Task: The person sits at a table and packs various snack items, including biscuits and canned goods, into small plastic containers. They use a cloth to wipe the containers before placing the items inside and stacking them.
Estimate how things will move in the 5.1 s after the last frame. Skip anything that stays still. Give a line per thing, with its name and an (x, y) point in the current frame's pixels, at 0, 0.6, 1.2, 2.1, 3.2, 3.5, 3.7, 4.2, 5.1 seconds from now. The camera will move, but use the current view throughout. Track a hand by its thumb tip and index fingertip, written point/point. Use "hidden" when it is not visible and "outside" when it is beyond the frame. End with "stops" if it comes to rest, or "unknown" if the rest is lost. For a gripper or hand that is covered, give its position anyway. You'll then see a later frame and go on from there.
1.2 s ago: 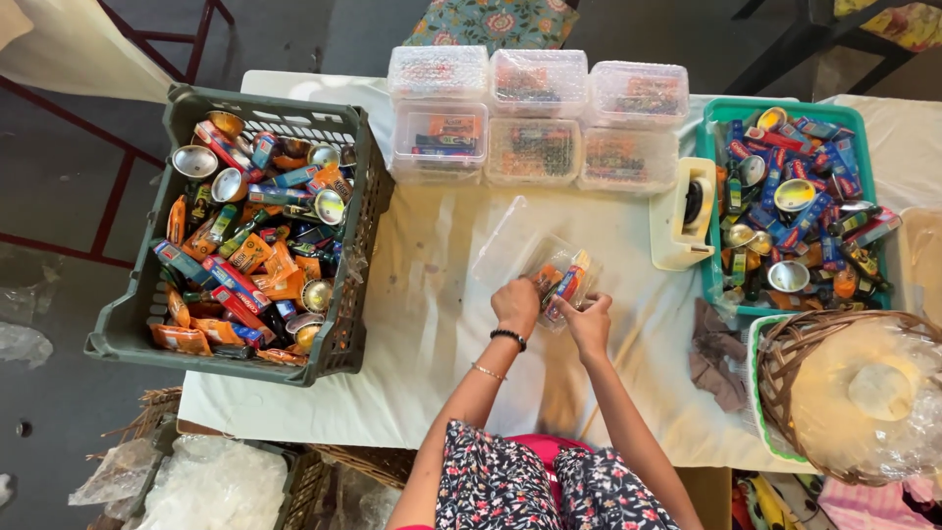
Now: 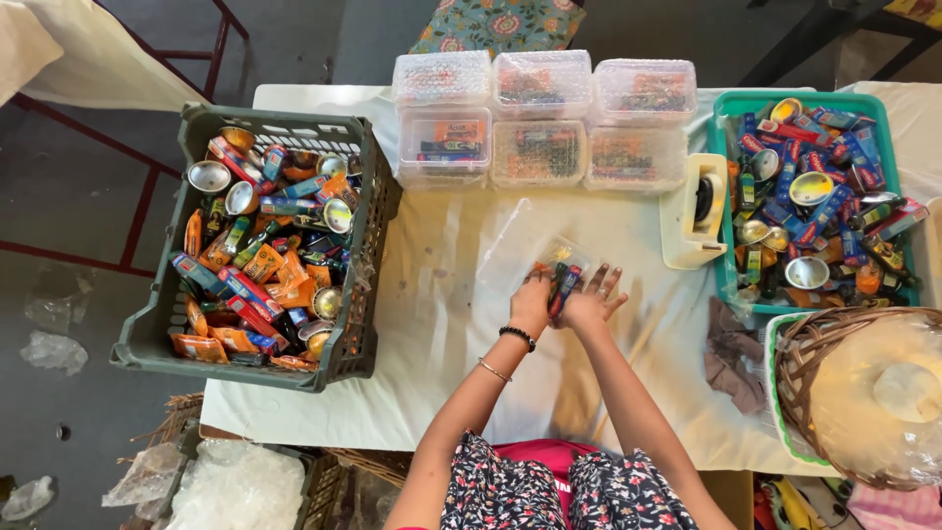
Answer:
clear plastic container with hinged lid: (559, 283) (554, 296) (559, 285) (561, 277) (561, 278) (559, 281) (560, 279) (526, 226) (518, 219)
clear plastic container of snacks: (445, 143) (445, 143) (445, 143) (445, 143) (451, 138) (464, 178) (456, 225) (442, 214) (433, 220)
left hand: (547, 297)/(549, 269) (516, 266)/(488, 247) (568, 323)/(552, 300) (569, 315)/(556, 291) (448, 149)/(448, 161) (459, 198)/(455, 206) (451, 243)/(449, 247) (437, 226)/(432, 236) (483, 312)/(469, 287)
right hand: (551, 324)/(583, 271) (581, 323)/(590, 306) (601, 297)/(586, 274) (597, 291)/(597, 279) (600, 280)/(598, 274) (598, 283)/(599, 274) (596, 286)/(596, 275) (546, 258)/(554, 242) (545, 311)/(559, 284)

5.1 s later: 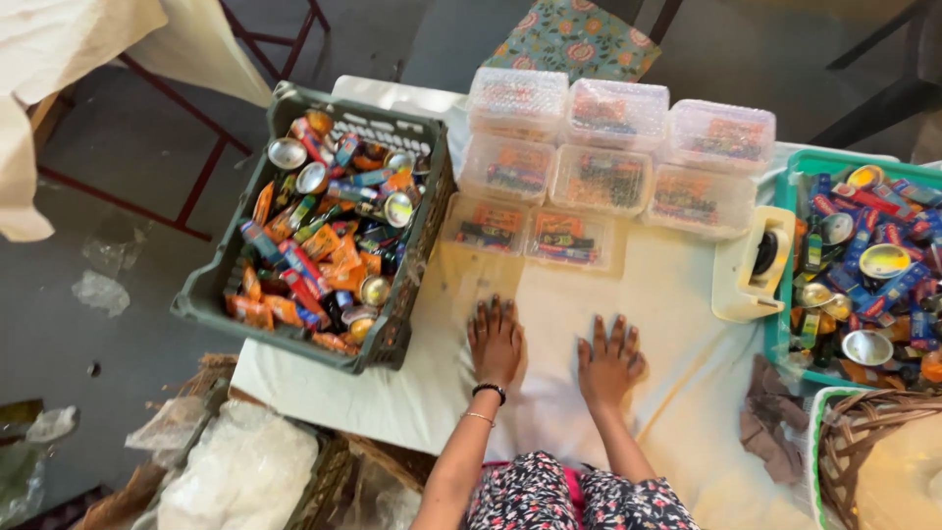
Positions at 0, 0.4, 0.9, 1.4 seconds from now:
left hand: (518, 328)/(508, 300) (455, 365)/(434, 343) (391, 267)/(401, 261) (362, 283)/(349, 255)
right hand: (581, 338)/(600, 313) (681, 379)/(710, 359) (728, 400)/(763, 396) (724, 399)/(759, 392)

